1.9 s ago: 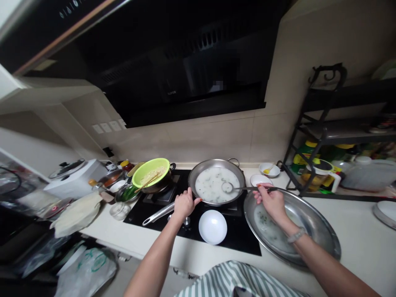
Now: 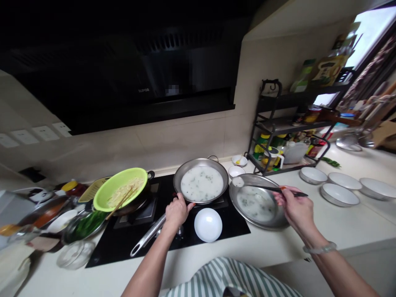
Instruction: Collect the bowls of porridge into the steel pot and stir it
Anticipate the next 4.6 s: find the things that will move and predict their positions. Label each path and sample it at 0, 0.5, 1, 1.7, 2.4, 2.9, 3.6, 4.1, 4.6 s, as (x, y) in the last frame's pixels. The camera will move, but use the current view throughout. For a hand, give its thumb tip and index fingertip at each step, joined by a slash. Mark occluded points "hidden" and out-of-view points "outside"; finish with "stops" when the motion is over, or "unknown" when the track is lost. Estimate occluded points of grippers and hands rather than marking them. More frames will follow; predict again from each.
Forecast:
steel ladle with dark handle: (265, 187) (276, 202) (264, 188) (229, 186) (231, 185) (232, 185) (278, 194) (281, 201) (285, 200)
left hand: (192, 202)/(180, 196) (191, 202)/(180, 197) (190, 199)/(183, 192) (191, 200)/(183, 192) (190, 199)/(181, 188) stops
right hand: (278, 187)/(281, 187) (284, 220)/(281, 214) (274, 190)/(273, 189) (237, 181)/(238, 183) (241, 181)/(242, 183) (244, 182)/(244, 183) (291, 194)/(293, 195) (289, 213)/(285, 209) (300, 202)/(303, 203)

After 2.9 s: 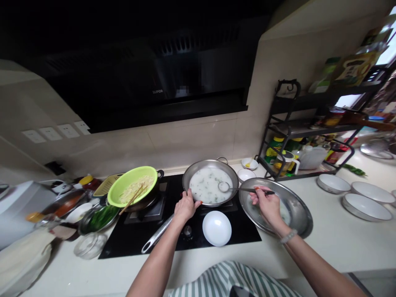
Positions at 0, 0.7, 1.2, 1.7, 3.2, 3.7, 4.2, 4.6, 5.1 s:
steel ladle with dark handle: (244, 189) (295, 202) (297, 210) (302, 209) (241, 187) (244, 189) (252, 187) (288, 199) (291, 207)
right hand: (256, 186)/(256, 188) (311, 203)/(312, 204) (307, 224)/(303, 218) (321, 213)/(324, 213) (252, 184)/(253, 185) (256, 185)/(256, 187) (266, 185)/(267, 186) (301, 201)/(303, 201) (302, 220)/(300, 214)

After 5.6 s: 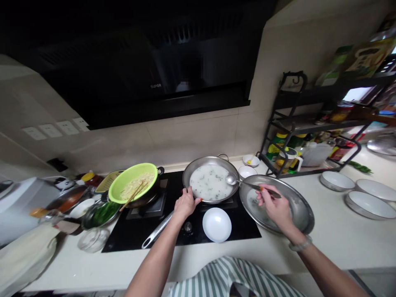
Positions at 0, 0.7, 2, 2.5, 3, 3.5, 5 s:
right hand: (261, 189)/(259, 187) (255, 182)/(255, 184) (258, 184)/(259, 185) stops

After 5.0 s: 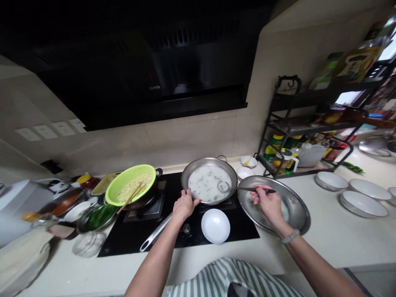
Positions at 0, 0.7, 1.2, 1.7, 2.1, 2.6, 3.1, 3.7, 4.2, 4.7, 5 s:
steel ladle with dark handle: (244, 188) (269, 185) (292, 203) (262, 196) (238, 191) (238, 189) (242, 187) (244, 187) (244, 188) (244, 188) (260, 184)
right hand: (256, 186)/(257, 187) (284, 186)/(286, 185) (300, 216)/(298, 211) unknown

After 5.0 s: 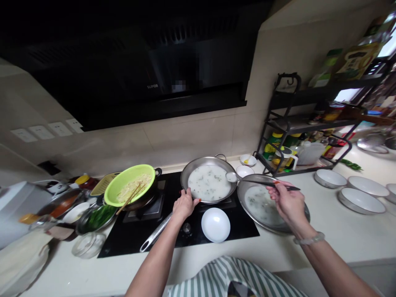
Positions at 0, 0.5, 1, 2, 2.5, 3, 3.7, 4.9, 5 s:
steel ladle with dark handle: (260, 182) (287, 199) (298, 207) (235, 188) (241, 187) (242, 188) (243, 188) (276, 186) (288, 193)
right hand: (274, 182)/(276, 182) (298, 205)/(298, 203) (313, 209)/(315, 211) (245, 185)/(244, 187) (252, 184)/(254, 186) (253, 184)/(255, 185) (253, 184)/(256, 186) (289, 187)/(291, 186) (300, 192)/(303, 194)

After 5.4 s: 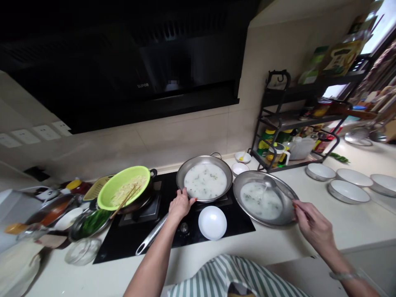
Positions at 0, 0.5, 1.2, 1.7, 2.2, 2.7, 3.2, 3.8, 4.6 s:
steel ladle with dark handle: (286, 196) (259, 193) (226, 190) (236, 185) (237, 185) (237, 186) (239, 185) (281, 192) hidden

